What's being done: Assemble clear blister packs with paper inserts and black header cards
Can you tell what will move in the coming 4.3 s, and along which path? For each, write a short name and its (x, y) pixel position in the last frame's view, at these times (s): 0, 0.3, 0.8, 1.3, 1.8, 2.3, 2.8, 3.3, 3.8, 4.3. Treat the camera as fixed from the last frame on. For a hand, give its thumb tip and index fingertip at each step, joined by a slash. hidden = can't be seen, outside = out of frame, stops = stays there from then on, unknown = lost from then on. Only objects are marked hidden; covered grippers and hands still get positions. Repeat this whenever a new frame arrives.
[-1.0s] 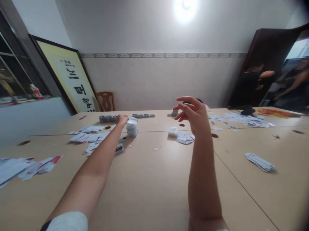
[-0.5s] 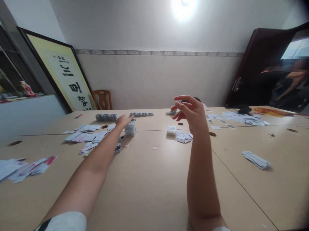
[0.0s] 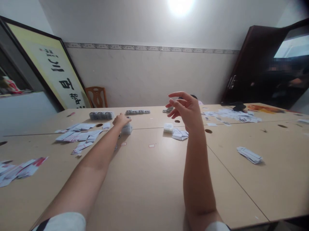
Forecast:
clear blister pack with black header: (127, 119) (128, 119) (120, 120) stops
black header label with white back: hidden hidden (109, 148) (109, 148) (110, 147) (103, 122) (103, 103) (105, 105) (112, 108) (122, 114)
clear blister pack with white insert: (168, 126) (168, 126) (168, 126) (168, 126) (168, 126) (168, 126) (165, 127) (164, 129) (160, 123) (148, 139)
left hand: (129, 119)/(125, 118) (130, 123)/(125, 118) (116, 118)/(113, 113) (113, 151)/(112, 146) (114, 150)/(114, 145) (102, 121)/(101, 121) (101, 101)/(98, 101) (105, 103)/(103, 102) (112, 107)/(111, 105) (123, 112)/(123, 113)
right hand: (169, 99)/(169, 98) (168, 100)/(168, 99) (170, 100)/(169, 99) (172, 101)/(171, 100) (173, 105)/(173, 105) (170, 124)/(171, 123) (166, 128)/(168, 126) (165, 128)/(167, 125) (166, 122)/(163, 121) (155, 134)/(151, 132)

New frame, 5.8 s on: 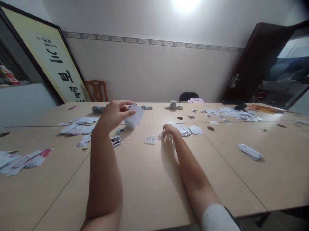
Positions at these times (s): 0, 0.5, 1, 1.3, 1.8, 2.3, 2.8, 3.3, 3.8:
black header label with white back: (135, 115) (135, 114) (137, 114) (148, 111) (158, 110) (158, 106) (157, 107) (158, 109) (158, 110)
clear blister pack with white insert: (162, 135) (173, 123) (169, 124) stops
left hand: (137, 112)/(136, 106) (136, 112)/(135, 106) (138, 112)/(138, 107) (147, 108)/(150, 103) (157, 113)/(163, 111) (159, 110)/(157, 111) (159, 113)/(156, 112) (159, 113)/(158, 112) (157, 113)/(159, 114)
right hand: (162, 130)/(163, 130) (172, 122)/(173, 119) unknown

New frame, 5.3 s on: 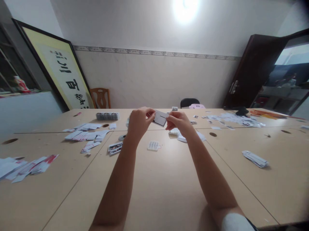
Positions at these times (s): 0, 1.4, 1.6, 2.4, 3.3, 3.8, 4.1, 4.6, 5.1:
black header label with white back: (159, 117) (148, 109) (148, 109) (147, 108) (153, 113) (153, 113) (151, 110) (152, 108) (153, 107)
white backing paper with dark outline: (162, 119) (162, 111) (161, 111) (164, 110) (166, 112) stops
left hand: (154, 114)/(156, 114) (141, 108)/(141, 107) unknown
right hand: (166, 118)/(169, 121) (168, 114)/(170, 116) (167, 114)/(170, 117) (171, 112)/(172, 115) (172, 111)/(173, 112) (172, 110)/(173, 112) (171, 113)/(174, 113) (170, 117)/(176, 118) (169, 118)/(176, 115)

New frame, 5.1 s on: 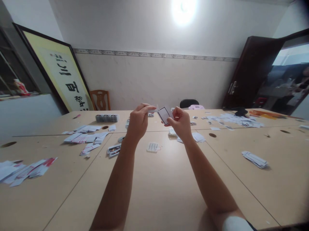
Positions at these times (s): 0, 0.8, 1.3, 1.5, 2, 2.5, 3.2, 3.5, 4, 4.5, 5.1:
black header label with white back: (152, 108) (156, 112) (156, 114) (156, 113) (152, 110) (155, 112) (159, 115) (160, 115) (160, 115) (160, 117) (160, 119)
white backing paper with dark outline: (165, 116) (162, 124) (165, 124) (166, 122) (196, 121) hidden hidden hidden hidden hidden hidden
left hand: (147, 110)/(157, 109) (149, 113)/(161, 114) (151, 111)/(158, 113) (150, 111)/(155, 112) (147, 111)/(152, 109) (148, 112)/(154, 111) (151, 113)/(157, 113) (152, 113)/(158, 113) (153, 113)/(159, 113) (153, 113)/(159, 114) (155, 115)/(161, 118)
right hand: (168, 119)/(175, 117) (166, 119)/(164, 115) (170, 117)/(164, 118) (170, 117)/(165, 117) (200, 120)/(200, 119) (203, 124)/(204, 125) (170, 118)/(166, 119) (170, 117)/(166, 120) (171, 117)/(166, 120) (170, 117)/(168, 120) (169, 118)/(168, 121)

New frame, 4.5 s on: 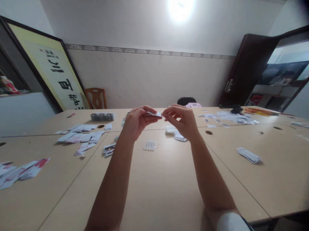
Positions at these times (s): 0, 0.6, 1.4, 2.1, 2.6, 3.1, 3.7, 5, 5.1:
left hand: (148, 111)/(155, 113) (150, 113)/(156, 116) (151, 113)/(157, 117) (149, 113)/(155, 114) (149, 113)/(155, 113) (149, 112)/(155, 113) (150, 113)/(158, 115) (157, 114)/(158, 111) (159, 115)/(160, 111)
right hand: (166, 116)/(163, 118) (164, 116)/(163, 120) (164, 119)/(162, 124) (165, 120)/(161, 121) (165, 118)/(161, 120) (167, 115)/(163, 119) (167, 117)/(164, 118) (181, 112)/(184, 106) (175, 113)/(177, 106)

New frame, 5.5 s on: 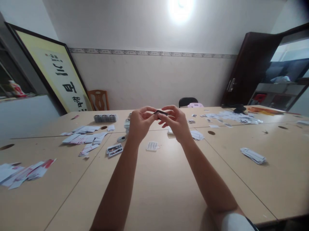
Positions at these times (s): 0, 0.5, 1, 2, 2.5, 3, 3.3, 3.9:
black header label with white back: (161, 113) (159, 113) (164, 112) (164, 120) (164, 116) (180, 106) (183, 104) (181, 104)
left hand: (162, 114)/(159, 113) (157, 109)/(157, 112) (162, 115)/(164, 112) (164, 123)/(161, 106) (159, 116)/(154, 106) (154, 141)/(153, 137) (155, 144)/(153, 141) (168, 133)/(165, 111)
right hand: (157, 115)/(162, 111) (165, 113)/(163, 113) (163, 112)/(168, 113) (164, 120)/(164, 111) (165, 114)/(167, 114) (176, 108)/(178, 104) (181, 106)/(183, 102) (178, 106)/(182, 102)

